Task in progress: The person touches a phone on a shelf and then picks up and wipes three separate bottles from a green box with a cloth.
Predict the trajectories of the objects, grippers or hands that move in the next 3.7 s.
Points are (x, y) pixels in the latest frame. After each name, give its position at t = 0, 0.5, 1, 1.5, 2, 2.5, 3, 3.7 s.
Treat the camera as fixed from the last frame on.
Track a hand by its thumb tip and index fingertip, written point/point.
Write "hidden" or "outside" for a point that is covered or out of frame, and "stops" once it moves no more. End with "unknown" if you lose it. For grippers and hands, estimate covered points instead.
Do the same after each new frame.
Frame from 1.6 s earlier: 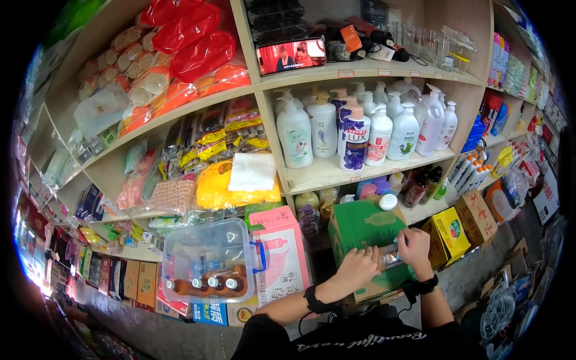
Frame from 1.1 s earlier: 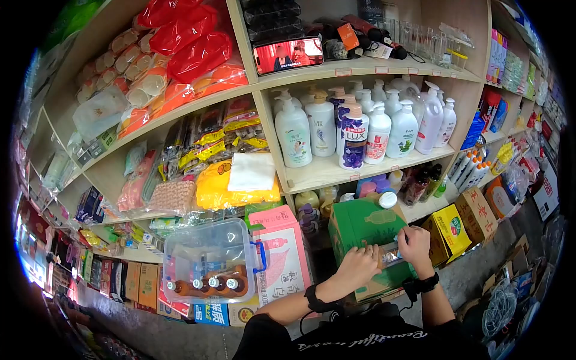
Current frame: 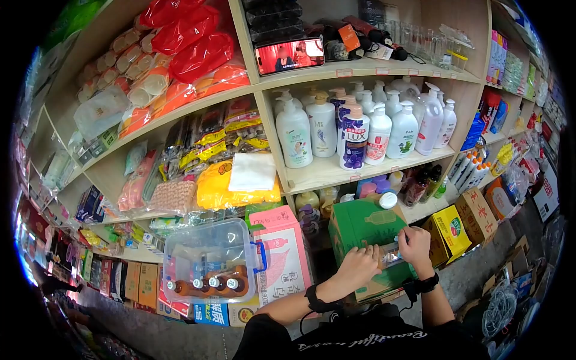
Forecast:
left hand: (378, 270)/(374, 243) (377, 270)/(373, 243) (377, 272)/(374, 243) (377, 270)/(373, 243) (377, 270)/(373, 244) (377, 271)/(373, 243) (377, 270)/(374, 244) (383, 264)/(378, 259)

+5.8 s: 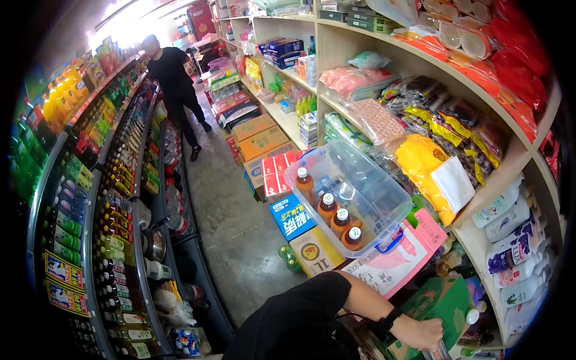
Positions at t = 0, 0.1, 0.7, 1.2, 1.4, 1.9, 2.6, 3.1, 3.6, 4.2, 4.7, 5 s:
small blue cloth: hidden hidden outside (444, 351) (446, 352) (450, 353) (451, 352) hidden hidden hidden hidden hidden
left hand: (419, 348)/(422, 341) (419, 348)/(422, 342) (415, 346)/(440, 330) (416, 346)/(440, 330) (416, 346)/(439, 330) (419, 346)/(441, 329) (420, 336)/(442, 327) (418, 349)/(427, 334) (416, 346)/(428, 334) (417, 345)/(425, 335) stops
right hand: (451, 358)/(454, 359) (450, 358)/outside outside (446, 347)/(450, 347) (445, 339)/(444, 339) (461, 350)/(452, 353) (460, 352)/(452, 353) (456, 353)/(449, 352) (444, 350)/(454, 346) (445, 341)/(443, 346) (454, 354)/(449, 357) (449, 354)/(451, 355)

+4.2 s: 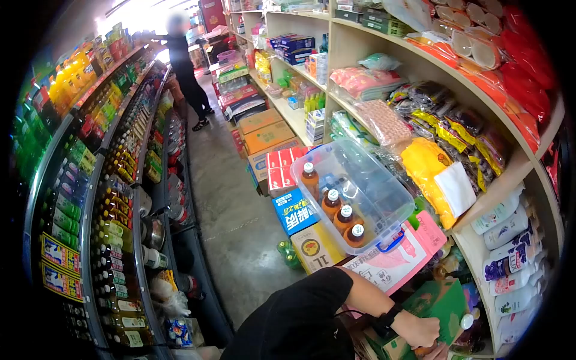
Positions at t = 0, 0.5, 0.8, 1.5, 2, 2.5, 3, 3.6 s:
small blue cloth: hidden hidden hidden (444, 356) (444, 359) outside outside hidden
left hand: (411, 346)/(420, 337) (410, 348)/(418, 339) (412, 348)/(418, 339) (412, 346)/(431, 333) stops
right hand: (440, 344)/(437, 349) (447, 358)/outside (443, 357)/(444, 358) (451, 353)/(445, 356) (453, 358)/(445, 359) outside/(452, 359) outside (457, 358)/outside

